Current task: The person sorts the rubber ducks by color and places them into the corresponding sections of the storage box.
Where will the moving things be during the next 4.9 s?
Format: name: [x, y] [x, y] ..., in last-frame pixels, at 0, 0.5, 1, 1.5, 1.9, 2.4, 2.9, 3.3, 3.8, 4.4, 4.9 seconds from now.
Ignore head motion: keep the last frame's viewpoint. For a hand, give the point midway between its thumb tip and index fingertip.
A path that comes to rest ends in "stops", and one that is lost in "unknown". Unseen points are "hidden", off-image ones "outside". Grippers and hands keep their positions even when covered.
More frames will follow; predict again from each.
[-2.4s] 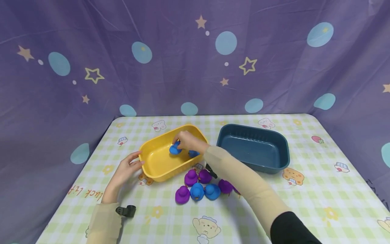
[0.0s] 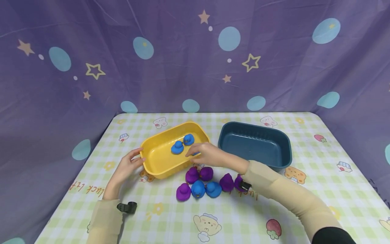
blue rubber duck: [213, 189] [213, 189] [213, 189] [213, 189] [213, 190] [213, 189] [213, 189] [213, 189] [213, 189] [211, 183] [206, 176]
right hand: [184, 160] [190, 170] [195, 178] [199, 184] [201, 187] [203, 189] [204, 190] [204, 190] [204, 189] [202, 183] [198, 176]

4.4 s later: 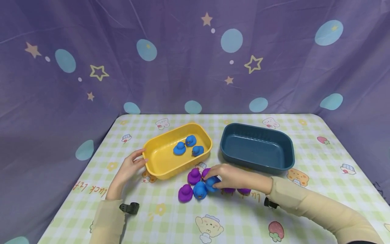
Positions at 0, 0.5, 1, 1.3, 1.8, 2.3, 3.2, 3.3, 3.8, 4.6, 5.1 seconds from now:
blue rubber duck: [213, 184] [208, 177] [200, 168] [195, 163] [191, 156] [186, 152] [184, 152] [185, 151] [184, 154] [185, 156] [184, 157]
right hand: [204, 184] [200, 177] [190, 168] [187, 163] [182, 156] [177, 151] [175, 150] [175, 151] [176, 153] stops

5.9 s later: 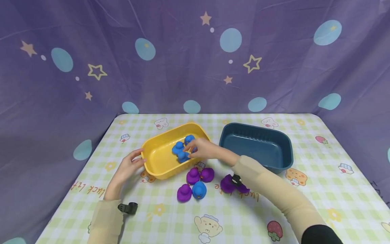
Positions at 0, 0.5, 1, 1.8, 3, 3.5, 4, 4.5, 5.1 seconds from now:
right hand: [181, 155] [183, 161] [184, 168] [188, 183] [192, 194] [193, 196] [193, 195] [193, 194] [189, 186]

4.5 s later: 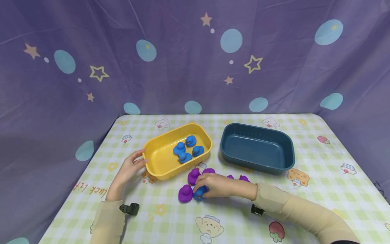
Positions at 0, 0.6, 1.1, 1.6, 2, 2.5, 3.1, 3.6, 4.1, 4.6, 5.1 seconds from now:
blue rubber duck: [200, 192] [197, 186] [191, 176] [182, 166] [177, 161] [173, 158] [170, 158] stops
right hand: [194, 195] [191, 186] [183, 177] [176, 167] [169, 162] [166, 158] stops

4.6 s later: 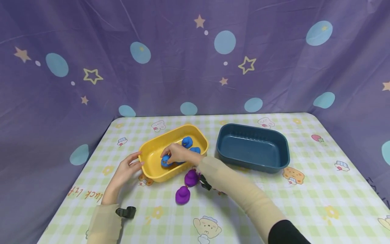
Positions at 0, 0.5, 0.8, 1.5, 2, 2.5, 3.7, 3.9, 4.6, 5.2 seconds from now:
right hand: [160, 161] [159, 161] [159, 160] [170, 155] [197, 147] [228, 142] [276, 144] [279, 145] [279, 148] [280, 149]

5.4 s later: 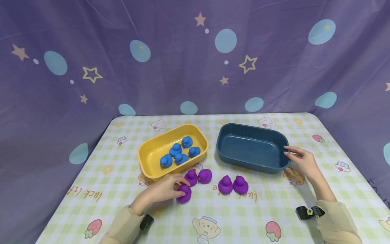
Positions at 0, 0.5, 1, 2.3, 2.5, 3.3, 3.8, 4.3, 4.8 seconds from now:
purple rubber duck: [184, 193] [189, 184] [196, 176] [223, 152] [227, 149] [232, 143] stops
left hand: [183, 190] [189, 182] [196, 172] [222, 148] [227, 145] [232, 140] stops

